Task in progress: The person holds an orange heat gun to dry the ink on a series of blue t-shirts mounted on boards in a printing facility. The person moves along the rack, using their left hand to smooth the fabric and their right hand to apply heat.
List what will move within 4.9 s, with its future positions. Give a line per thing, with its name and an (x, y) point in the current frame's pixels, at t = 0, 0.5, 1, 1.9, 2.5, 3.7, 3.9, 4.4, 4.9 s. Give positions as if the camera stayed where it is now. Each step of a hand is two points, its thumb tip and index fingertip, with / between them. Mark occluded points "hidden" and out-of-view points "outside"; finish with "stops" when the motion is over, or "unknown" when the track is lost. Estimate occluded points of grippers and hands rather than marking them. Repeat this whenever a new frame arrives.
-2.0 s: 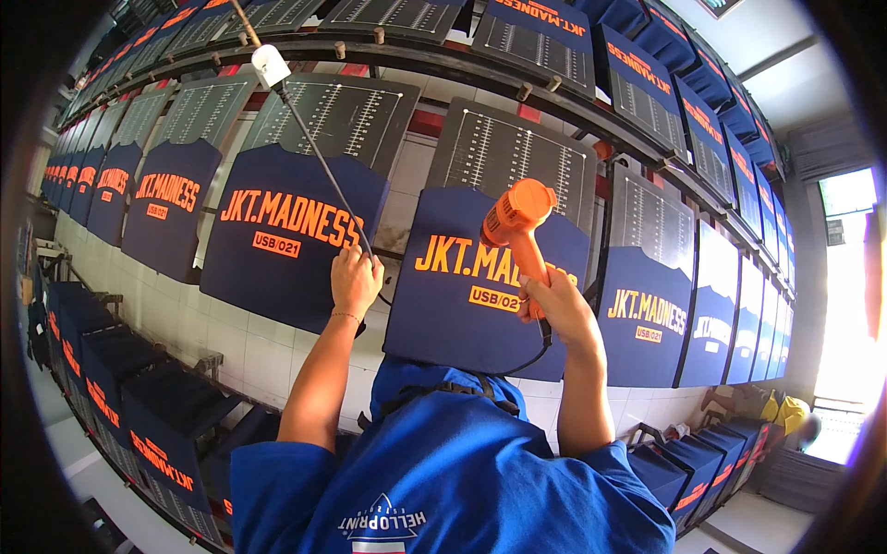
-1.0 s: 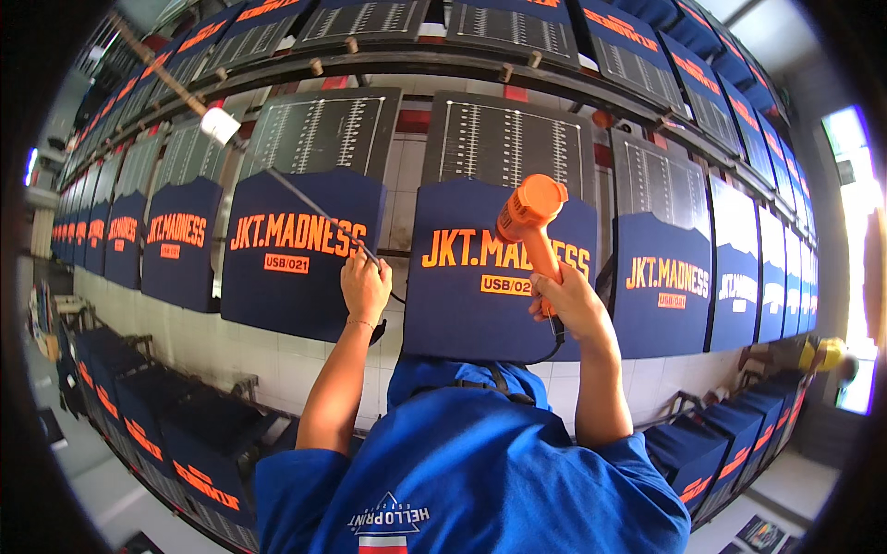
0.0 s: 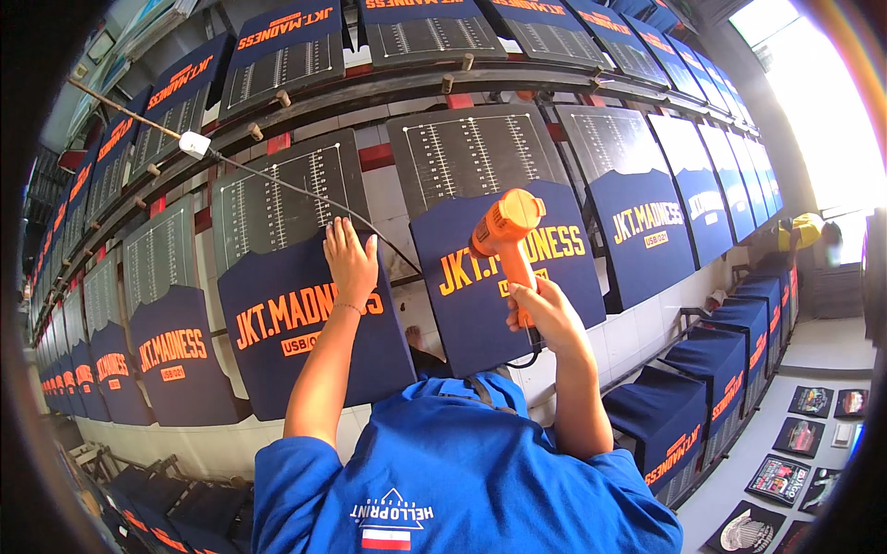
orange heat gun: (509, 237) (497, 236) (515, 259) (477, 236) (482, 267) (461, 235) (465, 232) (517, 269) (539, 268)
left hand: (372, 237)/(345, 219) (255, 309)/(233, 306) (278, 332)/(252, 323) (252, 326)/(230, 324) (288, 324)/(262, 316) (328, 341)/(299, 332) (311, 351)/(283, 350) (345, 344)/(315, 341) (346, 330)/(315, 326)
right hand: (513, 284)/(510, 292) (505, 283)/(503, 290) (518, 310)/(518, 315) (486, 285)/(487, 293) (495, 318)/(497, 326) (479, 283)/(482, 289) (485, 281)/(489, 288) (544, 315)/(544, 319) (564, 314)/(563, 319)

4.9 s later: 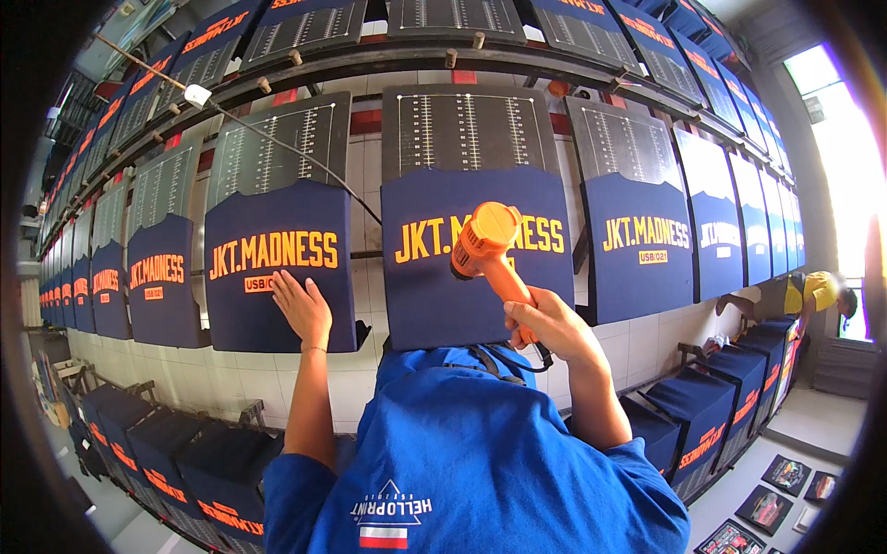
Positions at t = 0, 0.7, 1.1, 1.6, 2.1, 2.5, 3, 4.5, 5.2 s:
orange heat gun: (489, 251) (491, 254) (505, 250) (524, 256) (542, 258) (540, 252) (543, 256) (614, 267) (719, 266)
black power cord with white plug: (294, 151) (294, 151) (294, 151) (294, 151) (294, 151) (294, 151) (294, 151) (273, 233) (674, 288)
left hand: (308, 280)/(281, 271) (248, 263)/(228, 265) unknown
right hand: (505, 305)/(508, 312) (503, 311)/(506, 319) (511, 305)/(513, 312) (523, 307)/(525, 315) (539, 309)/(537, 318) (540, 304)/(538, 312) (542, 308)/(539, 314) (596, 325)/(599, 315) (713, 303)/(708, 300)

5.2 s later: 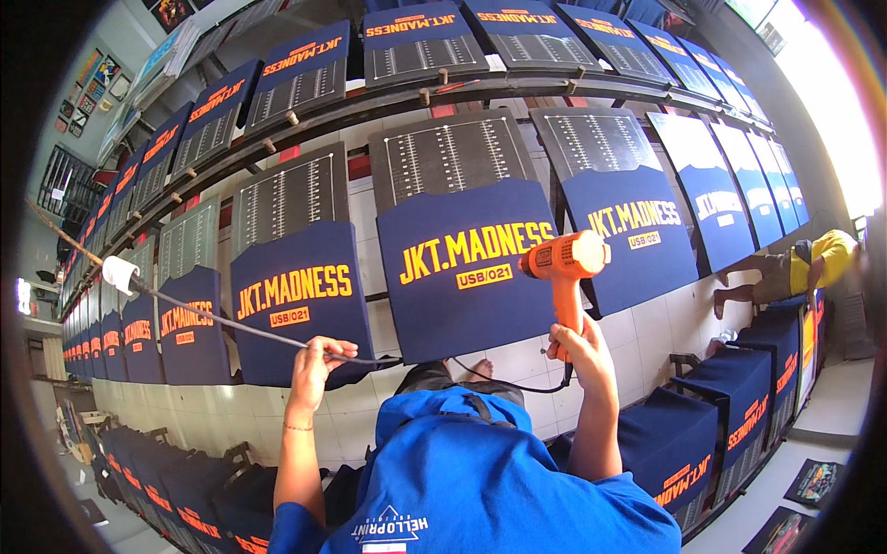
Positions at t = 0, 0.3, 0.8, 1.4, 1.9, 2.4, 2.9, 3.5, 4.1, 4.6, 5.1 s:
orange heat gun: (564, 269) (586, 233) (579, 203) (579, 205) (576, 213) (588, 230) (564, 223) (558, 204) (541, 198) (539, 207) (549, 229)
black power cord with white plug: (238, 325) (273, 270) (280, 217) (278, 225) stops
left hand: (313, 338)/(338, 353) (342, 286)/(358, 298) (308, 224)/(317, 231) (294, 296)/(277, 299) (293, 311)/(272, 318) (289, 312)/(267, 321) (301, 306)/(278, 311) (295, 325)/(274, 333) (305, 321)/(282, 326) (279, 313)/(260, 319) unknown
right hand: (555, 326)/(557, 322) (584, 280)/(582, 282) (584, 244)/(585, 255) (584, 249)/(583, 254) (585, 257)/(586, 264) (594, 277)/(593, 279) (575, 274)/(577, 277) (565, 252)/(567, 257) (544, 243)/(548, 251) (543, 250)/(547, 260) (549, 277)/(553, 283)

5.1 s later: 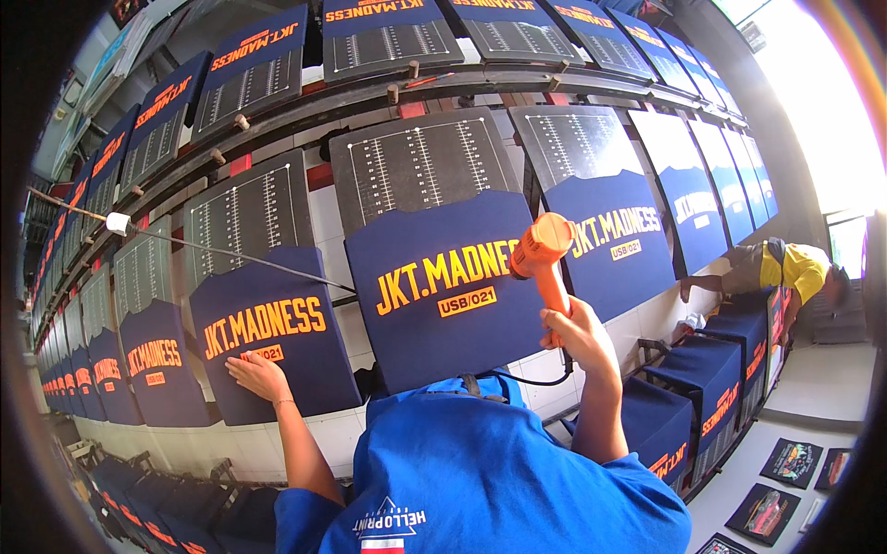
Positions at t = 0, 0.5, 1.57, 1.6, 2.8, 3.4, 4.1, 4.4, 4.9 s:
orange heat gun: (542, 258) (522, 257) (492, 229) (491, 228) (484, 261) (485, 257) (481, 256) (473, 271) (463, 232)
right hand: (543, 311)/(546, 314) (526, 315)/(531, 318) (504, 280)/(507, 286) (501, 281)/(505, 286) (499, 318)/(502, 319) (501, 313)/(505, 317) (499, 314)/(502, 316) (493, 329)/(497, 329) (479, 290)/(484, 292)

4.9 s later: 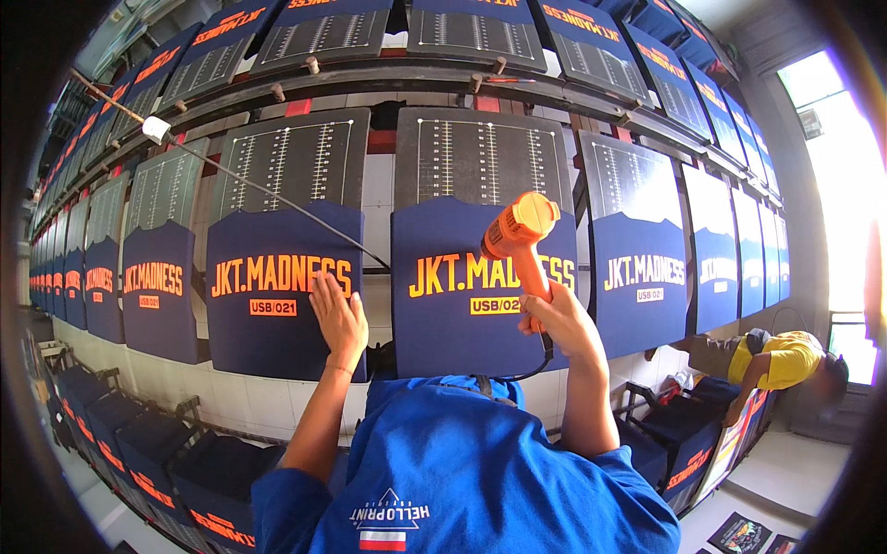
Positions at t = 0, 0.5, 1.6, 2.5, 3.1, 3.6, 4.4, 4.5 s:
orange heat gun: (521, 238) (506, 261) (506, 248) (471, 244) (482, 273) (454, 274) (447, 240) (445, 242)
black power cord with white plug: (272, 193) (265, 187) (180, 290) (188, 278) (193, 268) (184, 282) hidden hidden
left hand: (353, 295)/(327, 273) (319, 211)/(333, 217) (243, 350)/(238, 344) (249, 334)/(235, 337) stops
right hand: (523, 298)/(524, 301) (514, 323)/(518, 323) (518, 305)/(516, 304) (485, 305)/(491, 305) (500, 336)/(507, 333) (480, 337)/(488, 334) (464, 301)/(471, 301) (465, 304)/(473, 303)

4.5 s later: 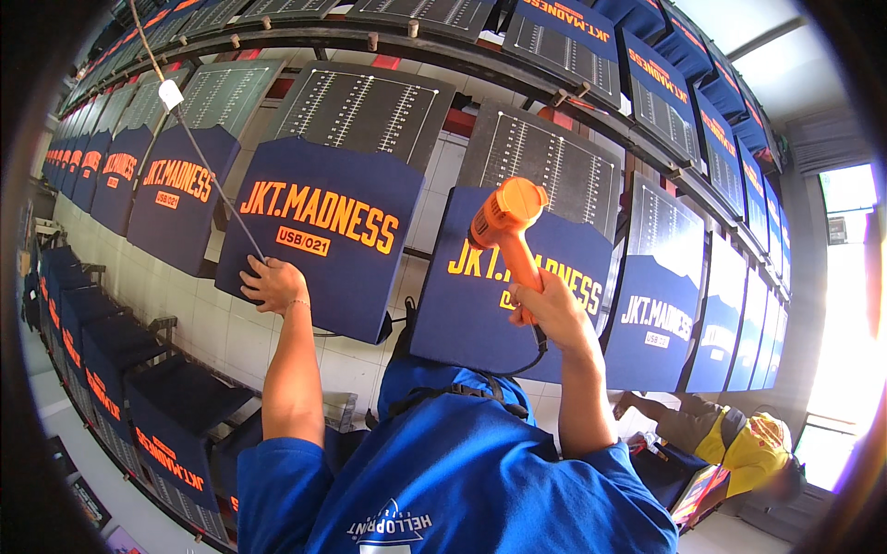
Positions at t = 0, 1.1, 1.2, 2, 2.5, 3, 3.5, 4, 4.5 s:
orange heat gun: (509, 226) (483, 256) (486, 253) (492, 239) (540, 284) (546, 293) (555, 297) (571, 302) (586, 303)
right hand: (511, 289)/(516, 291) (495, 323)/(501, 323) (497, 319)/(503, 320) (500, 305)/(506, 307) (546, 346)/(548, 349) (544, 356)/(545, 357) (557, 359)/(558, 359) (570, 359)/(570, 362) (575, 358)/(575, 361)

